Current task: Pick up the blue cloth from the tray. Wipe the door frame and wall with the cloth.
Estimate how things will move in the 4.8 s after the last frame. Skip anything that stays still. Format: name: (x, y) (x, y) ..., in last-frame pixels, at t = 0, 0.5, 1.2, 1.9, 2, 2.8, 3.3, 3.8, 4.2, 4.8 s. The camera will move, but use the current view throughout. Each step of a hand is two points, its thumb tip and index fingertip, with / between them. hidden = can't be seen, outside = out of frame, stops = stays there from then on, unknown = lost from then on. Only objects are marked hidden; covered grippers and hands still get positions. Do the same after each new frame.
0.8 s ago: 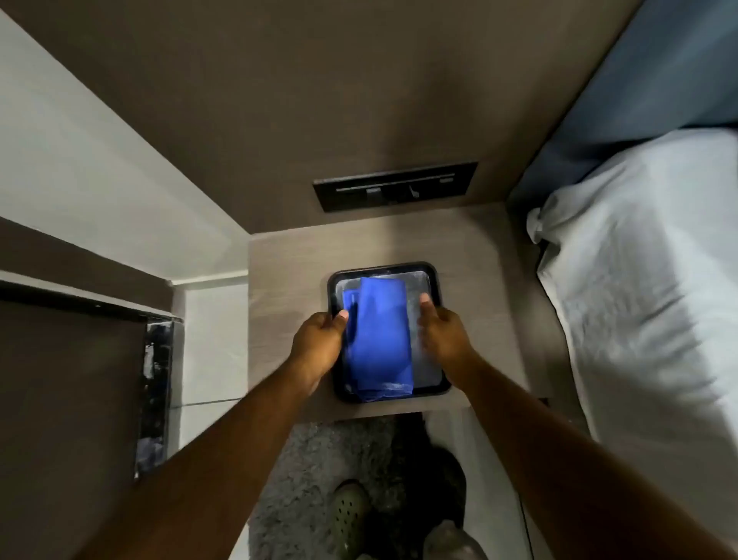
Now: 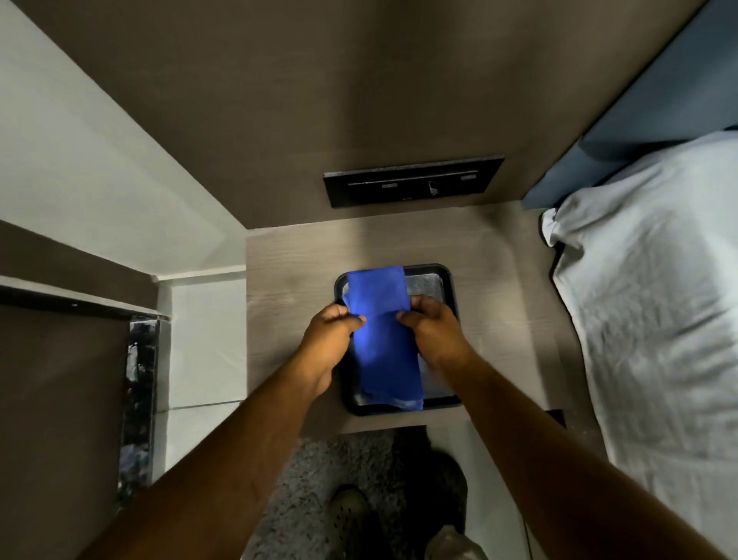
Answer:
folded blue cloth: (384, 337) (232, 280) hidden hidden hidden hidden hidden hidden hidden hidden
left hand: (364, 318)/(366, 317) (113, 237)/(189, 245) unknown
right hand: (400, 316)/(391, 311) (241, 189)/(204, 170) unknown

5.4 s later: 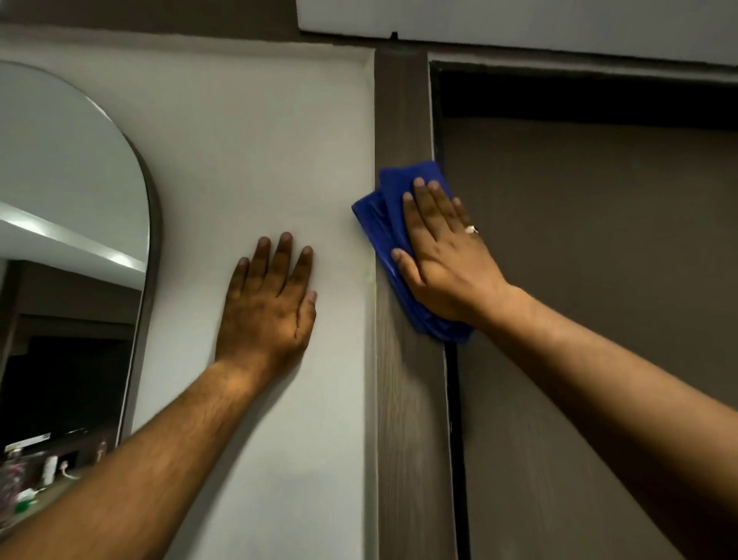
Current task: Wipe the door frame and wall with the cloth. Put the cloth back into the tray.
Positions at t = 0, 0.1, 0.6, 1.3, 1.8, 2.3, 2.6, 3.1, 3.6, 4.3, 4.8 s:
folded blue cloth: (414, 249) (412, 237) (417, 302) (424, 419) outside (416, 372) (414, 282) (411, 246) (503, 298) hidden hidden
left hand: (309, 293)/(300, 243) (309, 292)/(299, 242) (308, 295)/(298, 245) (305, 318)/(291, 267) (299, 338)/(286, 284) (300, 341)/(286, 284) (300, 340)/(286, 284) (300, 339)/(285, 283) (477, 354)/(441, 334) unknown
right hand: (395, 250)/(407, 192) (392, 241)/(401, 184) (396, 318)/(396, 256) (384, 436)/(392, 375) outside (373, 389)/(380, 325) (378, 282)/(387, 229) (415, 222)/(418, 182) (530, 262)/(546, 287) unknown

